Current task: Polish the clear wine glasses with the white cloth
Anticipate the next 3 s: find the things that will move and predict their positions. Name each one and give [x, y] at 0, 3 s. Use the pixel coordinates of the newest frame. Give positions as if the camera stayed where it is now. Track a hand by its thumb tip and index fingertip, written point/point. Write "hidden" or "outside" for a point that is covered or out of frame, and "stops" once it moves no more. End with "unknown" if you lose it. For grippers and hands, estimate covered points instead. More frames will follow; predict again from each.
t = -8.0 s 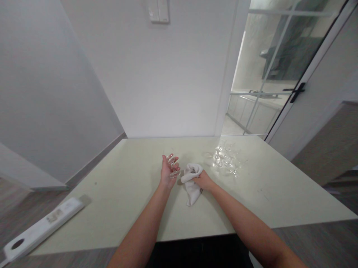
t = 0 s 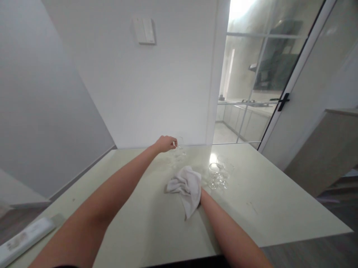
clear wine glass: [221, 179] [142, 184]
left hand: [174, 148]/[175, 147] [139, 182]/[144, 182]

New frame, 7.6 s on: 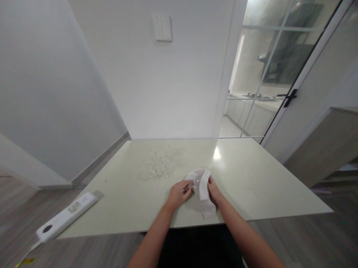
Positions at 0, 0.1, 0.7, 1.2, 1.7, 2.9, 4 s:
white cloth: [203, 191] [203, 190] [207, 198] [204, 196] [202, 200] [202, 197] [199, 199]
left hand: [191, 189]/[192, 184] [191, 189]/[193, 184] [191, 194]/[195, 189] [193, 189]/[195, 189] [186, 180]/[187, 186] [190, 184]/[187, 186] [188, 184]/[189, 186]
right hand: [202, 179]/[201, 173] [204, 179]/[202, 173] [199, 188]/[198, 183] [199, 186]/[200, 177] [196, 192]/[198, 180] [197, 190]/[197, 180] [198, 190]/[196, 182]

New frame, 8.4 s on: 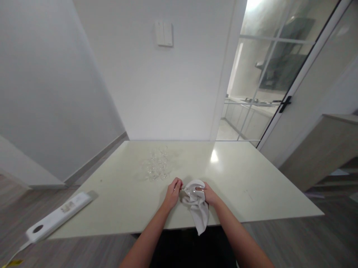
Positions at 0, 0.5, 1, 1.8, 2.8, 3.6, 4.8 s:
white cloth: [197, 205] [197, 205] [197, 203] [199, 198] [192, 198] [192, 200] [194, 197]
clear wine glass: [190, 193] [190, 192] [190, 190] [192, 187] [195, 177] [190, 178] [191, 179]
left hand: [181, 181]/[182, 188] [181, 181]/[182, 188] [182, 181]/[182, 188] [189, 188]/[185, 189] [192, 176]/[189, 174] [189, 176]/[190, 172] [195, 183]/[188, 169]
right hand: [194, 190]/[193, 189] [194, 193]/[190, 187] [194, 189]/[191, 186] [200, 182]/[197, 182] [191, 184]/[191, 180] [189, 188]/[189, 184] [197, 179]/[196, 177]

